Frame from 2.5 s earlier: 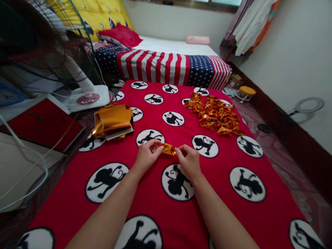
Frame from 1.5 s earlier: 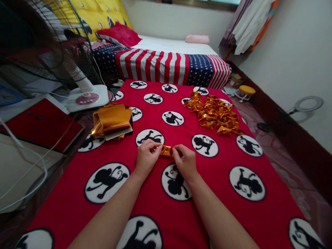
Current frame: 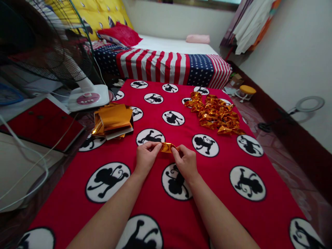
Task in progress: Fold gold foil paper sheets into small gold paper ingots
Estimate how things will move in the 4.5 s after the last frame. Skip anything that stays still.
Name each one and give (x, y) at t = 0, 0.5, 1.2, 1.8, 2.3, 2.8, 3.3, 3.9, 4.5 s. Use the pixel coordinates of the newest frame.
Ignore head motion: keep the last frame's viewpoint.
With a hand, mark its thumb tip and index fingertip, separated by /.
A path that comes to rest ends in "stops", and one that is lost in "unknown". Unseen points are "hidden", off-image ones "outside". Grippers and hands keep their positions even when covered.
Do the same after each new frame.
gold foil paper ingot: (166, 147) (168, 148) (169, 149) (169, 148) (168, 148) (169, 149) (169, 149) (168, 149) (170, 134)
left hand: (161, 144)/(162, 145) (162, 145)/(163, 146) (162, 145)/(163, 146) (163, 146)/(163, 146) (162, 145)/(163, 146) (163, 146)/(163, 147) (164, 147)/(164, 148) (163, 145)/(164, 146) (165, 132)/(165, 132)
right hand: (173, 149)/(175, 155) (176, 147)/(177, 159) (177, 147)/(179, 159) (177, 147)/(178, 159) (176, 148)/(178, 159) (176, 147)/(179, 159) (176, 147)/(179, 158) (175, 147)/(179, 159) (177, 135)/(178, 145)

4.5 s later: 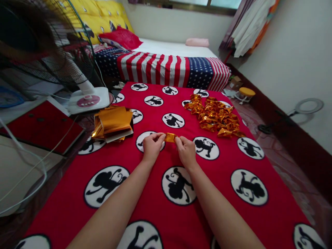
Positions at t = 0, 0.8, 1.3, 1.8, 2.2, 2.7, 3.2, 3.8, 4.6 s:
gold foil paper ingot: (170, 138) (171, 133) (170, 132) (170, 132) (170, 132) (171, 131) (173, 134) (173, 133) (170, 139)
left hand: (165, 136)/(165, 135) (166, 130)/(166, 131) (165, 129)/(165, 130) (164, 129)/(164, 129) (163, 128)/(164, 128) (163, 130)/(164, 126) (160, 132)/(161, 125) (167, 132)/(167, 131) (170, 132)/(173, 133)
right hand: (177, 138)/(178, 148) (177, 133)/(178, 142) (177, 132)/(177, 142) (177, 132)/(175, 141) (178, 131)/(177, 140) (181, 131)/(181, 131) (181, 132)/(182, 131) (182, 132)/(181, 134) (174, 135)/(176, 139)

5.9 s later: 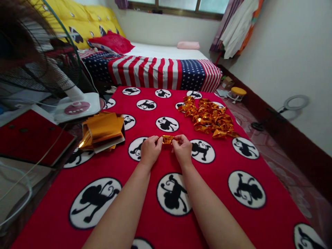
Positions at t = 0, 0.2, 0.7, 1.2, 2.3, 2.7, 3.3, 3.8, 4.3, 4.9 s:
right hand: (173, 140)/(174, 140) (174, 140)/(174, 140) (174, 140)/(174, 140) (174, 140)/(174, 140) (173, 141)/(174, 148) (173, 142)/(175, 148) (172, 141)/(175, 149) (174, 140)/(175, 148) (175, 138)/(175, 142) (176, 137)/(176, 145)

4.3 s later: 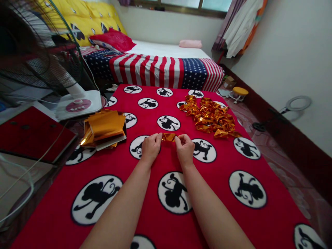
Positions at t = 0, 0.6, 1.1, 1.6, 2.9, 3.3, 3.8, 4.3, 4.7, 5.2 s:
gold foil paper ingot: (169, 137) (170, 139) (169, 138) (171, 140) (170, 137) (168, 138) (169, 139) (168, 137) (187, 124) (191, 128)
left hand: (161, 134)/(161, 143) (161, 135)/(160, 145) (162, 135)/(160, 145) (165, 140)/(163, 148) (164, 139)/(165, 147) (160, 134)/(158, 144) (162, 137)/(159, 145) (160, 133)/(159, 142) (156, 131)/(160, 137) (157, 131)/(160, 138)
right hand: (176, 136)/(176, 141) (178, 136)/(178, 144) (179, 136)/(179, 144) (180, 136)/(179, 143) (179, 137)/(178, 144) (177, 139)/(178, 146) (178, 137)/(178, 145) (178, 137)/(178, 146) (196, 124)/(194, 131) (201, 130)/(201, 131)

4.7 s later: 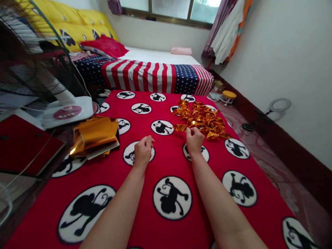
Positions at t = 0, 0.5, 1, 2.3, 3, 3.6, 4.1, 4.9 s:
gold foil paper ingot: (181, 128) (184, 132) (184, 132) (210, 138) (211, 145) (200, 146) (196, 128) (195, 125)
right hand: (189, 128)/(187, 134) (194, 134)/(194, 134) (194, 136)/(190, 134) (207, 133)/(209, 134) (203, 136)/(204, 139) (197, 136)/(196, 139) (194, 134)/(196, 127) (191, 128)/(191, 120)

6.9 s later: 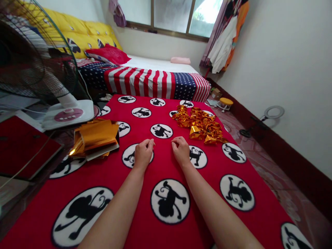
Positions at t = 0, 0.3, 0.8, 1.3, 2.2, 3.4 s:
left hand: (153, 140)/(155, 146) (153, 140)/(155, 146) (133, 138)/(134, 141) (102, 152)/(105, 145) (94, 150)/(96, 149) (111, 136)/(105, 135)

